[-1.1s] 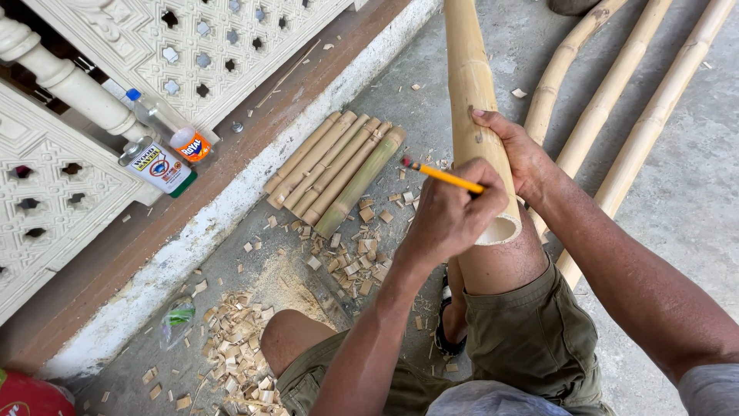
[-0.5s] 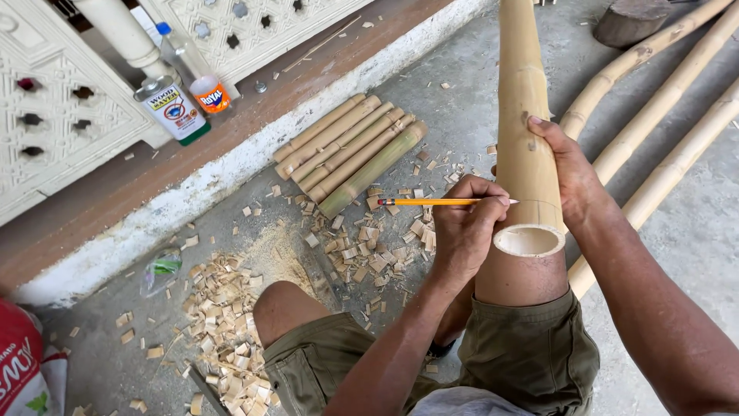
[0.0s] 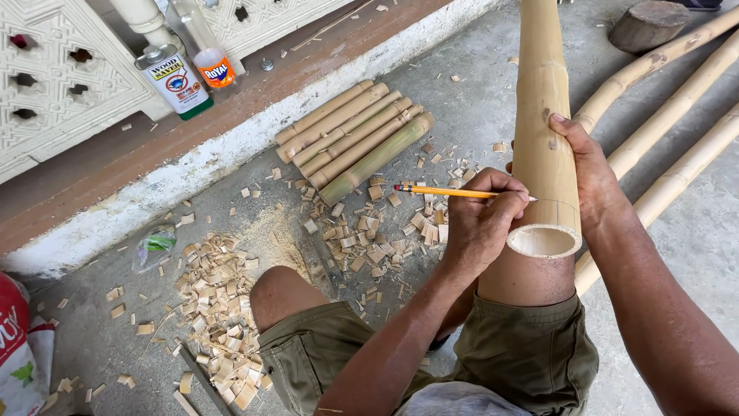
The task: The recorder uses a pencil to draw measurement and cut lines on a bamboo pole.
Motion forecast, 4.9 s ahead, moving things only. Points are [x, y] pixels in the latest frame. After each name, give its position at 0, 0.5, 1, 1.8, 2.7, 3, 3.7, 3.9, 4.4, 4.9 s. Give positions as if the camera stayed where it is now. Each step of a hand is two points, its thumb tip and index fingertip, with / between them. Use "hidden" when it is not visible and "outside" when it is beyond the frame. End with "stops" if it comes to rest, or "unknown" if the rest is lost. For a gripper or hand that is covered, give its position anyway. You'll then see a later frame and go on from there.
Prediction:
long thick bamboo pole: [543, 118] [544, 116] [552, 107] [520, 112] [530, 99] [544, 79] [537, 91] stops
yellow pencil: [464, 193] [461, 204] [438, 220] [446, 255] [487, 228] [522, 230] [445, 220] [460, 204] [482, 183] [478, 190]
left hand: [519, 196]/[521, 198] [519, 203]/[521, 208] [485, 203]/[495, 201] [479, 236]/[513, 243] [533, 220]/[528, 216] [572, 204]/[528, 211] [486, 185]/[488, 155] [511, 195]/[522, 181] [539, 199]/[537, 204] [536, 213]/[536, 219]
right hand: [555, 117]/[528, 129] [557, 115]/[529, 131] [565, 103]/[526, 123] [497, 142]/[493, 155] [517, 121]/[513, 125] [529, 94]/[514, 114] stops

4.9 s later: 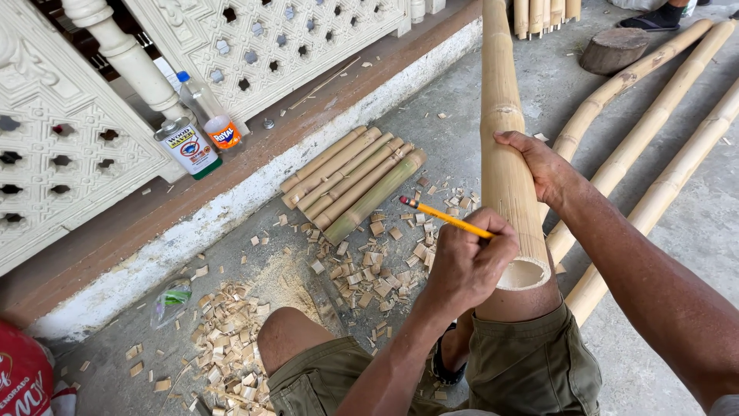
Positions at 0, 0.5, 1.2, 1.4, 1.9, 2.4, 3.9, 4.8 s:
yellow pencil: [453, 221] [458, 212] [487, 187] [465, 197] [495, 196] [501, 199] [426, 231] [428, 242]
left hand: [506, 237]/[507, 243] [509, 233]/[507, 242] [523, 226]/[512, 235] [518, 234]/[513, 247] [538, 229]/[535, 233] [540, 237]/[531, 244] [478, 235]/[482, 235] [481, 246]/[483, 250]

